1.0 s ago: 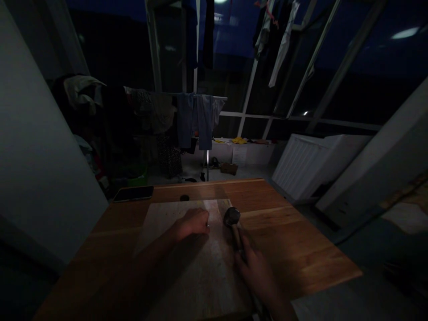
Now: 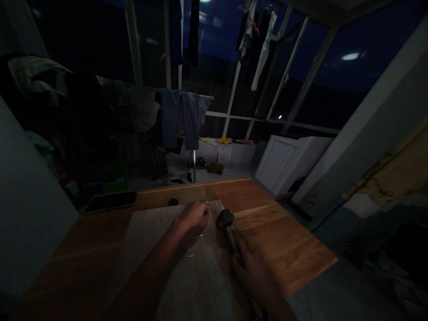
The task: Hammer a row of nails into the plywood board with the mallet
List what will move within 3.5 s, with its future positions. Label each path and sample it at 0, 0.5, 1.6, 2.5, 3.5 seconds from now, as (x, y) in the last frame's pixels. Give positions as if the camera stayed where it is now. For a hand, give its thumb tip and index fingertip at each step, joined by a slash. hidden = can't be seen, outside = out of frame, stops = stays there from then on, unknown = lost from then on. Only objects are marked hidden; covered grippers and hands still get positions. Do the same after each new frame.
mallet with dark head: (236, 252) (238, 251) (258, 241) (248, 224) (254, 238)
small steel nail: (208, 212) (209, 214) (227, 205) (227, 203) hidden
left hand: (206, 216)/(208, 218) (209, 214)/(212, 216) (228, 206)/(230, 207) (226, 206)/(227, 206) (224, 216)/(222, 214)
right hand: (235, 256)/(230, 230) (232, 246)/(228, 228) (248, 227)/(245, 218) (236, 208)/(233, 203) (244, 217)/(240, 214)

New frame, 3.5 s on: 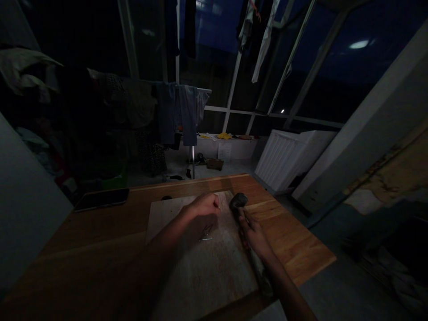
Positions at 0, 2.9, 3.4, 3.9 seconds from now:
mallet with dark head: (249, 236) (245, 243) (246, 244) (240, 234)
small steel nail: (219, 209) (214, 202) stops
left hand: (218, 213)/(217, 211) (204, 205)/(208, 207) stops
right hand: (239, 215)/(236, 212) (234, 223)/(230, 218) (234, 223)/(230, 217) (228, 217)/(225, 212)

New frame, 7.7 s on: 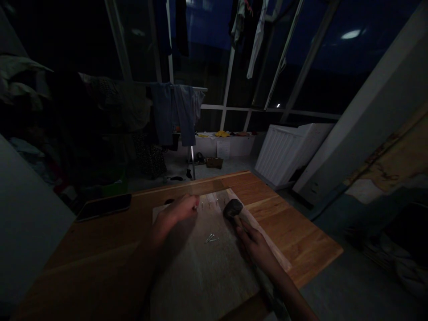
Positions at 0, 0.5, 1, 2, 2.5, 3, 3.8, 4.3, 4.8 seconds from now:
mallet with dark head: (249, 245) (248, 245) (227, 232) (243, 251) (244, 250) (244, 252) (242, 250) stops
small steel nail: hidden hidden hidden (211, 235) (208, 236) (186, 211) (183, 211) (178, 213) (178, 213)
small steel nail: hidden hidden hidden hidden hidden (212, 239) (212, 239) (212, 239) (203, 220)
left hand: (194, 213)/(197, 212) (194, 209)/(197, 211) (197, 209)/(196, 211) (209, 237)/(208, 235) (207, 237)/(211, 240) (188, 210)/(191, 209) (188, 213)/(190, 205) (204, 226)/(210, 221) (197, 224)/(204, 226)
right hand: (236, 226)/(232, 221) (236, 226)/(232, 220) (212, 213)/(210, 206) (229, 227)/(224, 221) stops

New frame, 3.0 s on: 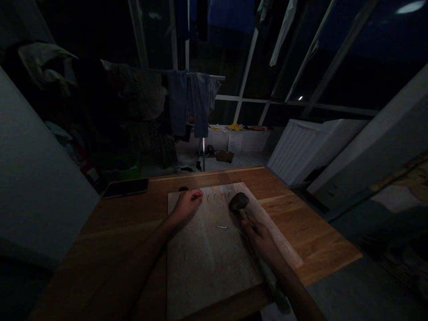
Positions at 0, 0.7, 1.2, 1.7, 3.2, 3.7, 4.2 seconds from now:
mallet with dark head: (253, 243) (253, 241) (252, 239) (252, 239) hidden (236, 227) (254, 239)
small steel nail: (222, 227) (222, 227) (222, 227) (215, 209) (194, 198) (192, 200) (189, 203)
left hand: (200, 198)/(203, 198) (199, 201)/(202, 194) (216, 215)/(222, 210) (209, 212)/(215, 214) (198, 200)/(198, 195) (199, 198)/(199, 191) (233, 235)/(232, 236)

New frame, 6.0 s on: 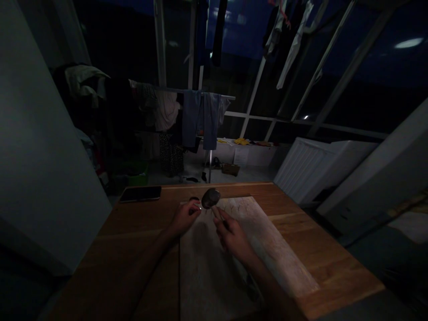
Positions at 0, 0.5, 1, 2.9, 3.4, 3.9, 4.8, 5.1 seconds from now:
mallet with dark head: (228, 236) (227, 241) hidden (242, 265) stops
plywood board: (233, 256) (233, 256) (233, 256) (221, 258) (217, 256) stops
small steel nail: (201, 210) (200, 210) (199, 209) (186, 215) hidden hidden hidden hidden
left hand: (200, 210)/(201, 204) (200, 213)/(201, 203) (197, 212)/(199, 204) (186, 213)/(181, 208) (192, 205)/(186, 200) (201, 214)/(200, 214) (207, 225)/(211, 221) (200, 259)/(205, 252)
right hand: (216, 217)/(212, 210) (217, 223)/(214, 219) unknown

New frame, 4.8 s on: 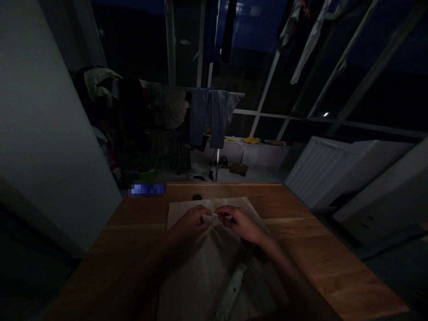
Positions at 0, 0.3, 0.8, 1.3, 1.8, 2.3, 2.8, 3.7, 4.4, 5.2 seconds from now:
mallet with dark head: (241, 266) (241, 266) (241, 266) (241, 266) (241, 266) (241, 266) (260, 271) (298, 269) (299, 267) (302, 269)
plywood board: (215, 254) (215, 254) (217, 256) (165, 254) (162, 254) (236, 251) (242, 251) stops
left hand: (208, 224)/(212, 219) (198, 256)/(204, 250) (203, 284)/(204, 259) unknown
right hand: (222, 219)/(213, 216) (246, 245)/(237, 241) (280, 278)/(272, 265) (227, 294)/(221, 269) (217, 294)/(208, 276) (296, 277)/(292, 274) (263, 256)/(258, 251) (286, 247)/(284, 233) (285, 248)/(283, 234) (284, 244)/(280, 238)

